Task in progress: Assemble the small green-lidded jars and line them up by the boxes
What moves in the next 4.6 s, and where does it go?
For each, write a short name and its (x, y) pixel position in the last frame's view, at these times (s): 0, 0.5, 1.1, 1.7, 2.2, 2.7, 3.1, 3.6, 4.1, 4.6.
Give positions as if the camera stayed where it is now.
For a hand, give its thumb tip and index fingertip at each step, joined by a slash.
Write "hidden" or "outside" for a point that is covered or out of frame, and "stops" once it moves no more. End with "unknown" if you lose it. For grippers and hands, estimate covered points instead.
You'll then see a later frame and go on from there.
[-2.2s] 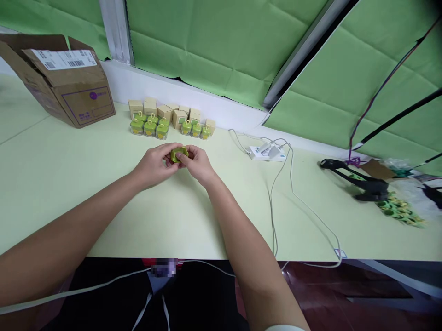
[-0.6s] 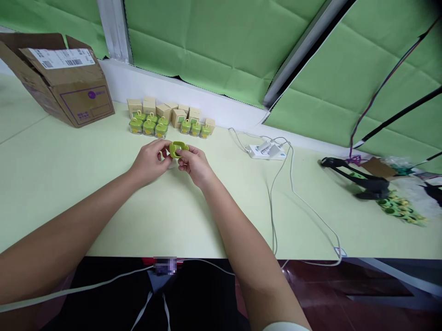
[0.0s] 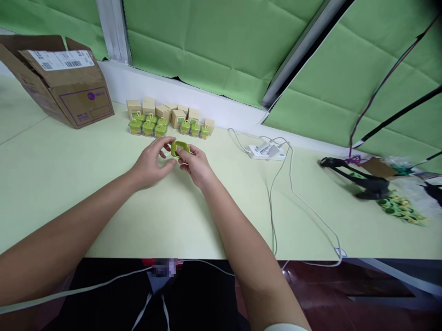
green jar lid with yellow loop: (180, 148) (160, 139) (158, 143) (165, 148) (169, 150) stops
white jar insert: hidden (170, 157) (180, 147) (177, 154) (181, 151) (179, 152) stops
left hand: (175, 162)/(177, 141) (168, 148)/(157, 135) (157, 146)/(164, 139) (165, 153)/(171, 145) (171, 157)/(175, 147) (174, 158)/(176, 146) (176, 157)/(177, 147) (176, 156)/(178, 148) (176, 155)/(178, 150) (176, 156)/(178, 153)
right hand: (173, 148)/(178, 150) (167, 160)/(172, 155) (178, 151)/(183, 144) (180, 155)/(182, 150) (183, 152)/(186, 144) (178, 154)/(182, 148) (176, 155)/(179, 148) (176, 154)/(181, 150) (176, 155)/(178, 148) (176, 154)/(182, 148)

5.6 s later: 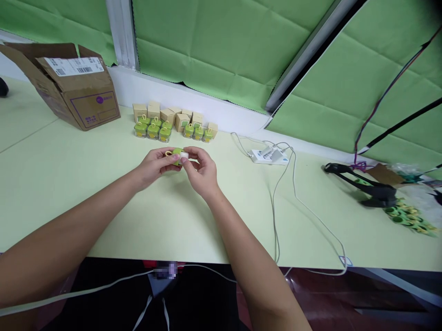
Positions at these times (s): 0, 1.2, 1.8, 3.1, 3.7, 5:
green jar lid with yellow loop: (177, 154) (173, 152) (168, 155) (171, 157) (173, 153) (172, 153)
white jar insert: (184, 156) (179, 156) (169, 156) (178, 161) (178, 159) (173, 158)
left hand: (181, 157)/(184, 155) (177, 150)/(177, 155) (168, 138)/(170, 155) (174, 142)/(175, 163) (176, 145)/(177, 156) (176, 147)/(176, 153)
right hand: (182, 157)/(183, 151) (176, 159)/(183, 155) (175, 162)/(179, 155) (168, 168)/(176, 150) (170, 162)/(181, 150) (182, 157)/(180, 152)

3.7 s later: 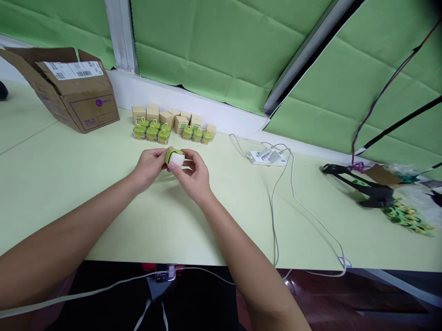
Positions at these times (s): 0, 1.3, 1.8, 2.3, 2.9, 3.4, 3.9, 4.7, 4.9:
green jar lid with yellow loop: (171, 155) (170, 155) (171, 155) (178, 172) (178, 173) (191, 161) (186, 162) (181, 167) (180, 169)
small clear jar: hidden hidden hidden hidden hidden (166, 159) (176, 168) stops
left hand: (175, 147)/(175, 158) (174, 150)/(174, 155) (173, 146)/(174, 155) (181, 163)/(179, 168) (184, 161)/(181, 168) (176, 161)/(171, 143) (183, 175)/(183, 161) (186, 177)/(183, 167) (186, 177)/(183, 167)
right hand: (169, 164)/(179, 152) (180, 159)/(179, 154) (183, 156)/(181, 157) (177, 167)/(176, 164) (179, 166)/(180, 167) (196, 153)/(197, 156) (191, 154)/(192, 158) (184, 162)/(186, 164) (183, 164)/(184, 165)

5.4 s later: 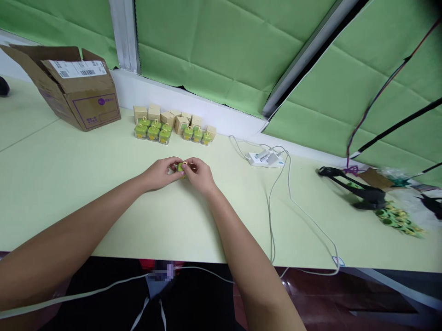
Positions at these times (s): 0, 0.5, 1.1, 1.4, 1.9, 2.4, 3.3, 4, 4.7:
green jar lid with yellow loop: (181, 167) (180, 168) (181, 167) (180, 167) (180, 167) (200, 163) (206, 140) stops
small clear jar: (174, 169) (174, 170) (174, 169) (174, 169) (174, 169) (196, 166) (204, 146) stops
green jar lid with yellow loop: (164, 134) (164, 134) (164, 134) (164, 134) (164, 134) (164, 134) (164, 134) (174, 148) (186, 160)
small clear jar: (164, 140) (164, 140) (164, 140) (164, 140) (164, 140) (164, 140) (164, 140) (170, 152) (173, 164)
left hand: (186, 173)/(185, 167) (185, 173)/(185, 167) (185, 173)/(184, 165) (185, 173)/(184, 164) (185, 173)/(184, 165) (178, 166)/(175, 161) (177, 166)/(176, 164) (172, 158)/(168, 155) (180, 171)/(178, 159)
right hand: (183, 165)/(183, 167) (183, 165)/(183, 167) (184, 165)/(182, 167) (183, 165)/(181, 166) (183, 165)/(180, 165) (203, 158)/(199, 159) (210, 138)/(209, 135) (178, 144)/(177, 146) (192, 156)/(192, 158)

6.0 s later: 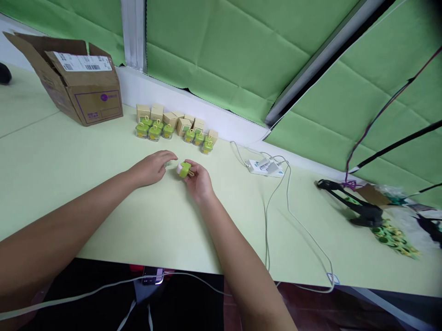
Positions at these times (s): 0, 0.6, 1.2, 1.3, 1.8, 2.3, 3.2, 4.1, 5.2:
green jar lid with yellow loop: (185, 169) (151, 202) (191, 175) (190, 175) (189, 165) (188, 167) (190, 168) hidden (187, 167)
small clear jar: (170, 165) (163, 157) stops
left hand: (163, 168)/(177, 160) (159, 158)/(169, 153) (186, 184)/(191, 173) (184, 181)/(191, 172) (178, 172)/(187, 160) (164, 169)/(163, 178) (184, 173)/(190, 162) (181, 174)/(187, 168) (182, 174)/(182, 168)
right hand: (190, 170)/(187, 161) (145, 204)/(140, 201) (195, 166)/(188, 168) (193, 165)/(185, 167) (182, 164)/(183, 165) (180, 165)/(184, 164) (184, 176)/(186, 160) (182, 167)/(180, 163) (187, 163)/(187, 162)

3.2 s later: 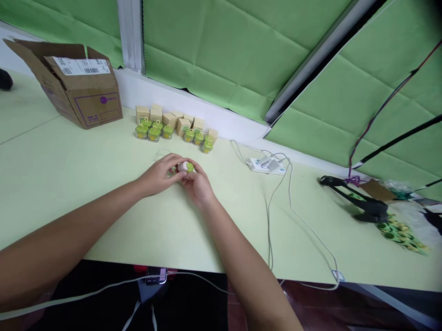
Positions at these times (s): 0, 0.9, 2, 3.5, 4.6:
green jar lid with yellow loop: (190, 167) hidden (187, 167) (188, 169) (180, 164)
white jar insert: (183, 166) (178, 170) (180, 169) (169, 166) hidden
left hand: (184, 172)/(190, 162) (181, 174)/(187, 168) (182, 174)/(182, 168) (172, 169)/(175, 165) (182, 171)/(184, 156)
right hand: (184, 176)/(186, 160) (181, 166)/(180, 162) (187, 163)/(187, 162) stops

